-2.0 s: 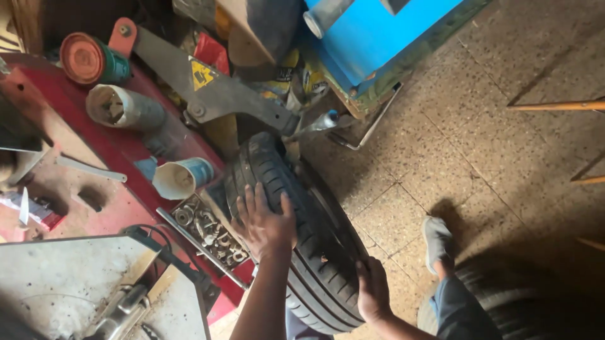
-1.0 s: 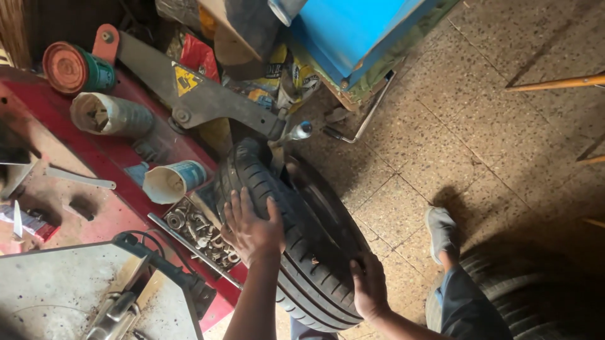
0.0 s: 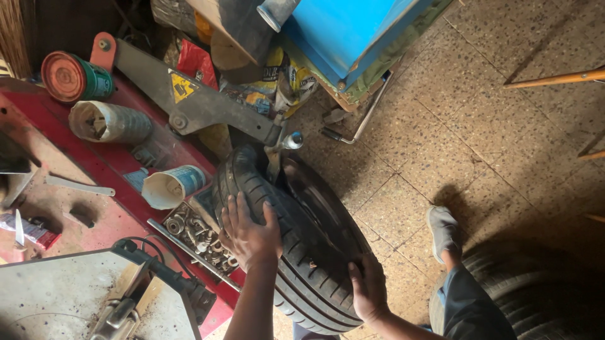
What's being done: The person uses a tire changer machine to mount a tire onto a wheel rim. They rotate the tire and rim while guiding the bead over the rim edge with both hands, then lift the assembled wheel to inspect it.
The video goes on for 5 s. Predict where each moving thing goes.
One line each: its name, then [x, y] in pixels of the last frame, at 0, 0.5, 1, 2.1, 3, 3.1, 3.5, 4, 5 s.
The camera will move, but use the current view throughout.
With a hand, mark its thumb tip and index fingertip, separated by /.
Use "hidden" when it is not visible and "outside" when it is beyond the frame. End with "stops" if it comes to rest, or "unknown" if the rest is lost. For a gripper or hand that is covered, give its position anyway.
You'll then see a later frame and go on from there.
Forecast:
left hand: [267, 204]/[239, 192] [273, 211]/[241, 195] [270, 211]/[240, 196] [268, 214]/[239, 198] [268, 215]/[239, 198] [267, 215]/[238, 198] [268, 215]/[238, 197] [274, 214]/[235, 198] [254, 188]/[228, 180]
right hand: [352, 265]/[355, 260] [356, 267]/[361, 254] [352, 271]/[355, 265] [348, 276]/[350, 269] [347, 277]/[350, 269] [347, 277]/[349, 269] [346, 279]/[347, 271] [334, 291]/[339, 267] [332, 264]/[338, 252]

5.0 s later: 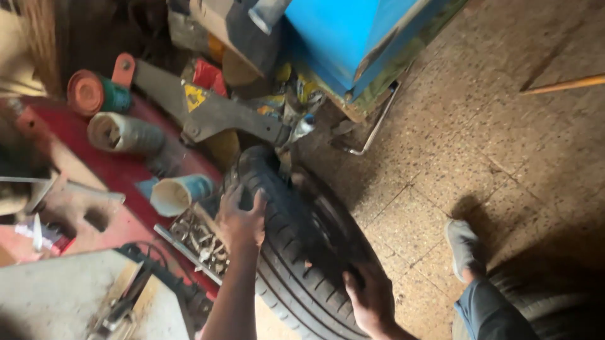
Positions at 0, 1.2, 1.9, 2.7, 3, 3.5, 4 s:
left hand: [265, 198]/[241, 192] [275, 211]/[229, 202] [275, 211]/[230, 202] [275, 213]/[231, 204] [274, 215]/[230, 203] stops

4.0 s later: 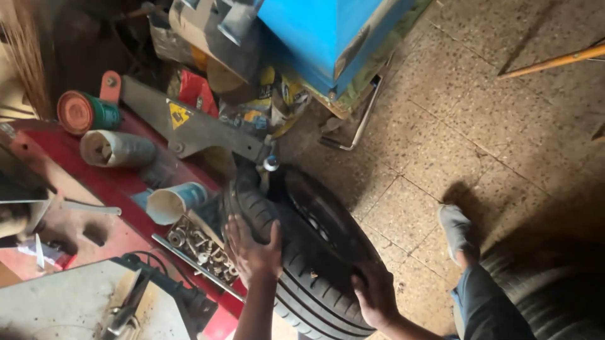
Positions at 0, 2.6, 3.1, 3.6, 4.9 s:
black tire on steel rim: [304, 253] [291, 238] [292, 243] [293, 248] [251, 252]
metal bead breaker handle with blade: [269, 163] [269, 163] [269, 163] [262, 119] outside
right hand: [353, 277]/[355, 265] [331, 239]/[316, 253] [330, 139]/[351, 112] [251, 97]/[264, 85] [276, 292]/[290, 258]

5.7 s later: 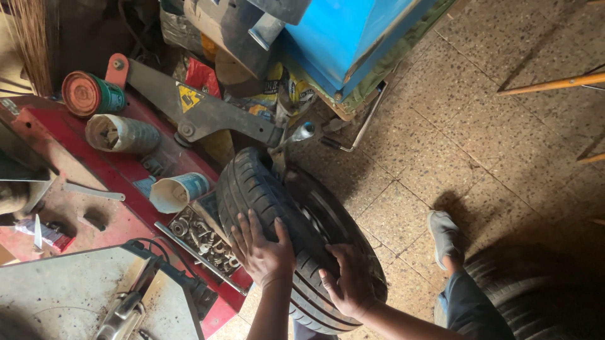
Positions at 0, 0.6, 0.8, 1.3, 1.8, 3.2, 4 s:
right hand: [321, 271]/[330, 245] [317, 270]/[327, 244] [317, 271]/[326, 244] [317, 270]/[326, 245] [316, 270]/[326, 244] [321, 269]/[332, 243] [336, 255]/[342, 237]

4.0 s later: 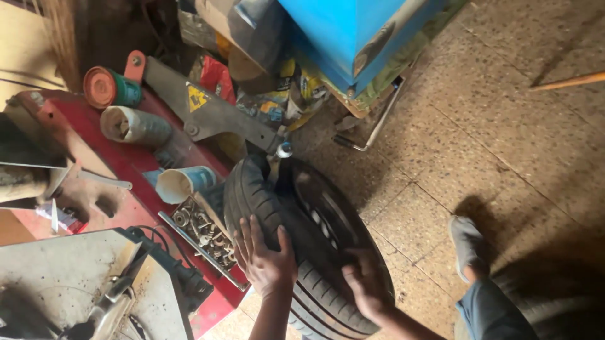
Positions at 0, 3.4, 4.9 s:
black tire on steel rim: [307, 247] [302, 218] [311, 210]
right hand: [344, 272]/[351, 252] [366, 228]/[357, 230] [372, 225]/[364, 224]

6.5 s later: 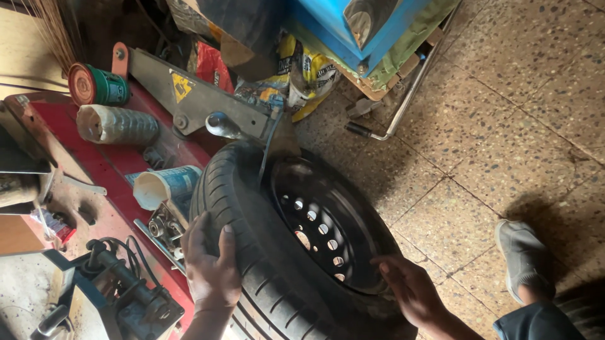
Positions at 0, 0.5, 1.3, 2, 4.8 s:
black tire on steel rim: [301, 244] [294, 253] [269, 282] [270, 279] [300, 235]
right hand: [383, 267]/[375, 262] [365, 291]/[362, 280] [304, 321]/[321, 301] [309, 318]/[327, 294] [379, 289]/[380, 285]

